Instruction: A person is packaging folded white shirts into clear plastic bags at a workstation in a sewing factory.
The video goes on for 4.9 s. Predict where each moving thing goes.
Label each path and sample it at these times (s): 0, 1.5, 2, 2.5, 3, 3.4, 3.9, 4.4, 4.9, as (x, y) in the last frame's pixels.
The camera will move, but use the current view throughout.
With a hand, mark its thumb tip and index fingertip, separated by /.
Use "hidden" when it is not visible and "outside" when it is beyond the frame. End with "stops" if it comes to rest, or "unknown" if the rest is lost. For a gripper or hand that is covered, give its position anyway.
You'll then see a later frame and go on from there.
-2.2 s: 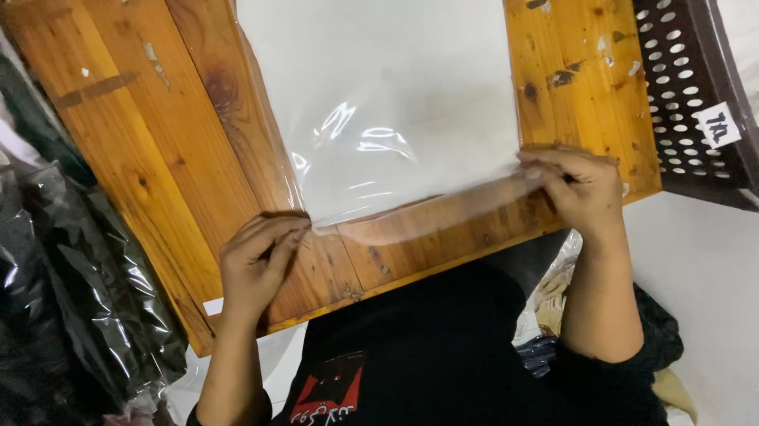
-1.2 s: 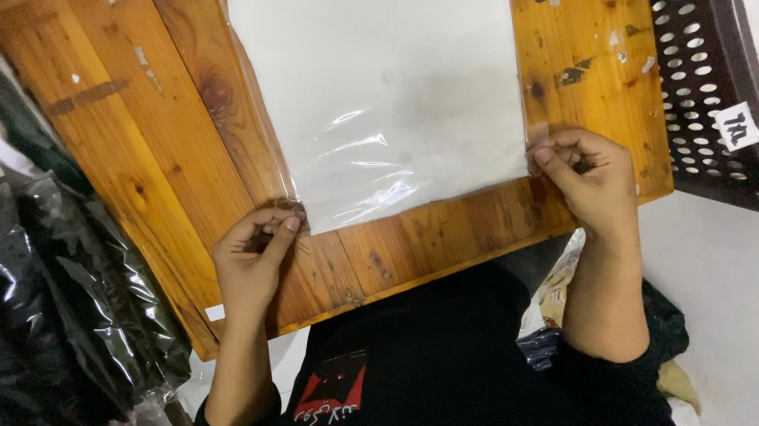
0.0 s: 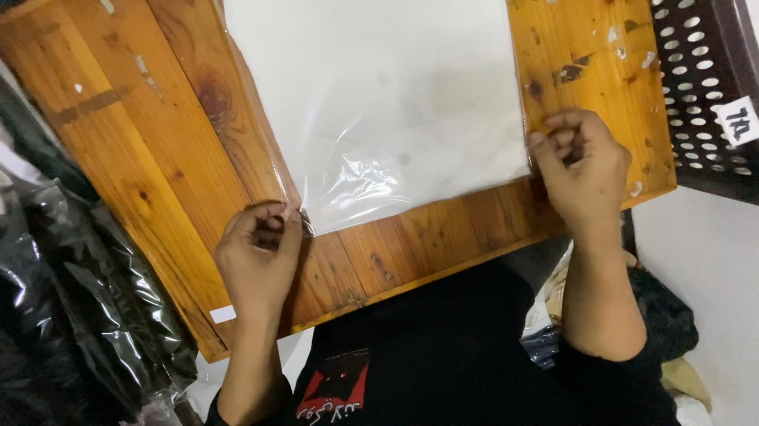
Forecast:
bagged white shirt with dark hang tags: (389, 90) (379, 83) (379, 83) (379, 83) (379, 83) (379, 83) (379, 83) (382, 88) (313, 172)
left hand: (295, 212)/(283, 207) (366, 122)/(325, 62) (375, 119)/(323, 57) (360, 57)/outside (364, 14)/outside (354, 12)/outside (236, 35)/outside (281, 81)/(244, 61) (188, 122)/outside
right hand: (545, 134)/(553, 128) (408, 100)/(408, 30) (402, 102)/(404, 34) (405, 31)/outside (375, 11)/outside outside outside (381, 238)/(367, 180) (415, 241)/(407, 188)

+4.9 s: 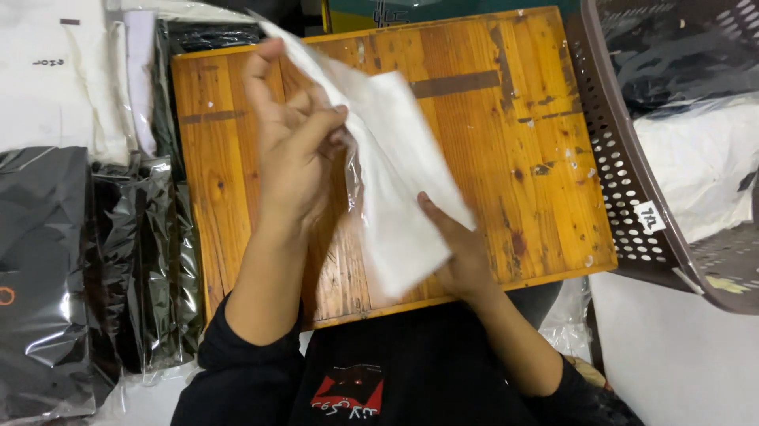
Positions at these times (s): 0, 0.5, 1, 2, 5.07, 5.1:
bagged white shirt with dark hang tags: (385, 166) (403, 186) (400, 176) (400, 160) (1, 99) (7, 100)
left hand: (343, 110)/(285, 45) (348, 104)/(334, 57) (326, 164)/(295, 150) (409, 314)/(417, 302) outside outside
right hand: (429, 250)/(431, 207) (487, 182)/(524, 149) (463, 195)/(483, 163) (404, 212)/(402, 181) (114, 155)/(79, 113) (117, 156)/(85, 112)

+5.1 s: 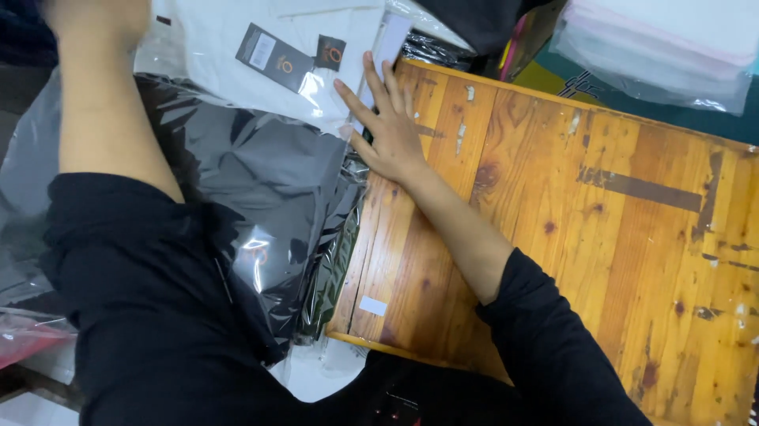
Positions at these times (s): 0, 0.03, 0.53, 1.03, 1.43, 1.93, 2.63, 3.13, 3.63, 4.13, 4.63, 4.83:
bagged white shirt with dark hang tags: (279, 41) (284, 44) (287, 10) (488, 72) stops
folded white shirt with black collar label: outside outside outside outside outside outside outside outside outside outside outside (627, 250)
crinkled clear plastic bag: outside outside outside outside outside outside outside outside outside outside outside (627, 250)
left hand: (197, 8)/(166, 25) (193, 9)/(162, 26) (185, 14)/(148, 36) (375, 73)/(375, 34) (589, 304)/(590, 279) outside outside outside outside outside (704, 223)/(701, 218) (574, 159)/(561, 168)
right hand: (340, 126)/(337, 80) (343, 128)/(341, 81) (530, 239)/(542, 196) (670, 332)/(701, 315) (661, 348)/(683, 330) outside outside outside outside outside (647, 361)/(673, 303) (642, 326)/(649, 287)

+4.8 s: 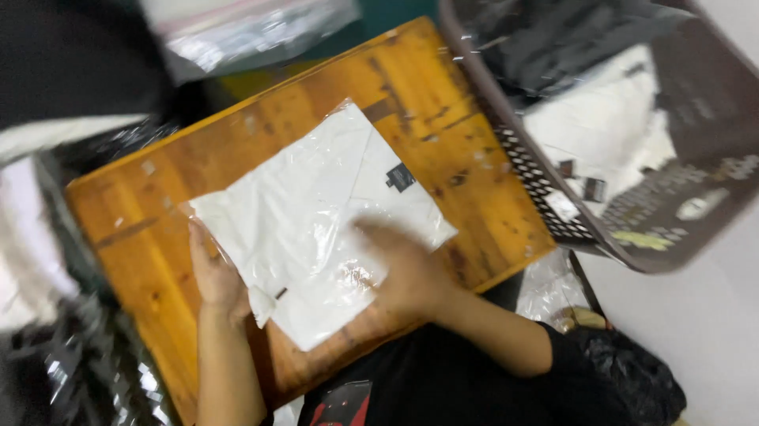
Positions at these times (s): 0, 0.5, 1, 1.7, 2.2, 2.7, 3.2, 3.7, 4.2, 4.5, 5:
folded white shirt with black collar label: (320, 222) (281, 241) (316, 252) (334, 251) (334, 249) (328, 249) (341, 246) (328, 243) (319, 243) (323, 240) (324, 238)
crinkled clear plastic bag: (320, 222) (286, 240) (321, 252) (342, 250) (344, 247) (340, 246) (356, 243) (340, 243) (332, 241) (339, 238) (340, 236)
left hand: (194, 205)/(239, 191) (232, 265)/(232, 245) (235, 269)/(244, 250) (259, 269)/(276, 245) (251, 263)/(234, 218) (256, 262)/(251, 222) (268, 263)/(263, 223) (258, 255)/(244, 212) stops
right hand: (349, 284)/(349, 240) (355, 202)/(349, 196) (389, 197)/(387, 197) (409, 184)/(399, 188) (404, 206)/(403, 194) (410, 207)/(409, 199) (488, 165)/(463, 149) (449, 204)/(445, 204) (442, 218)/(441, 227) (457, 213)/(463, 217) (474, 227)/(496, 177)

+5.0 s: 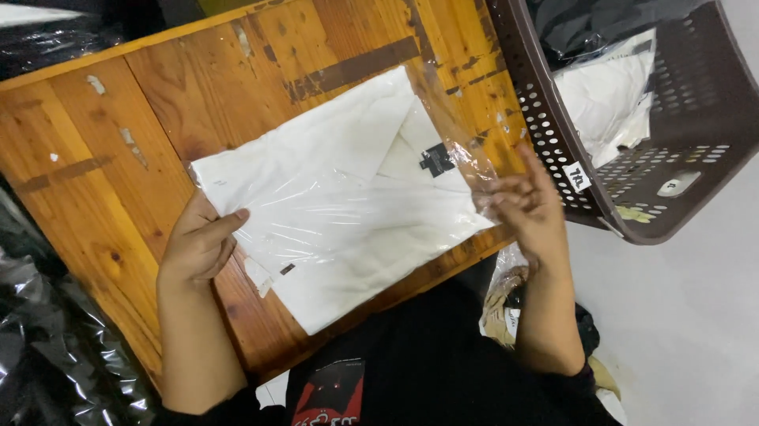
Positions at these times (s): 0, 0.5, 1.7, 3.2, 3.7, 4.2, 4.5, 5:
folded white shirt with black collar label: (342, 199) (337, 196) (344, 204) (412, 111) stops
crinkled clear plastic bag: (351, 196) (347, 193) (350, 201) (215, 287) (320, 164) (349, 155) stops
left hand: (246, 211)/(230, 157) (241, 215)/(225, 162) (237, 206)/(231, 161) (108, 386)/(88, 327) (240, 215)/(226, 191) (254, 211)/(242, 181) (252, 187)/(260, 172) (232, 197)/(257, 184)
right hand: (498, 196)/(527, 144) (489, 196)/(480, 199) (425, 166)/(433, 153) (325, 300)/(302, 303) (410, 181)/(380, 163) (434, 153)/(422, 129) (433, 160)/(427, 142) (461, 158)/(424, 157)

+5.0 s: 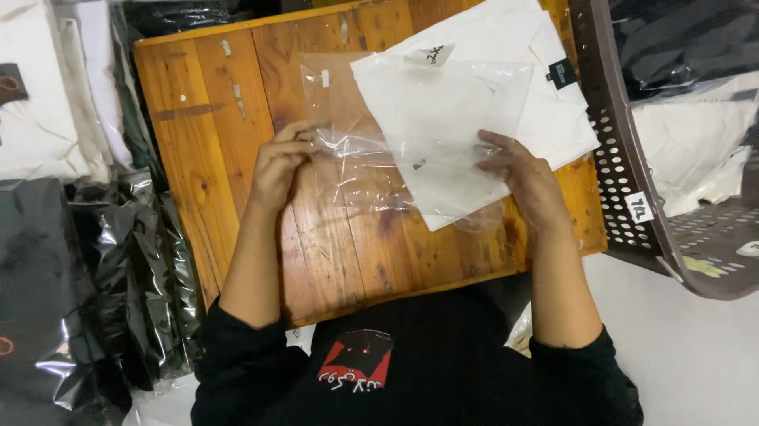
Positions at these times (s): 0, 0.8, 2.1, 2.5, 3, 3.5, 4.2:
crinkled clear plastic bag: (415, 142) (415, 183) (409, 223) (406, 215) (410, 220) (405, 212) (420, 204)
left hand: (306, 156)/(328, 150) (319, 165)/(317, 146) (358, 187)/(365, 186) (374, 248)/(387, 217) (365, 222)/(374, 215) (367, 224)/(375, 213) (366, 197)/(362, 174)
right hand: (516, 160)/(480, 157) (495, 169)/(505, 146) (458, 250)/(449, 212) (434, 269)/(436, 218) (458, 238)/(453, 227) (456, 221)/(459, 214) (479, 207)/(480, 202)

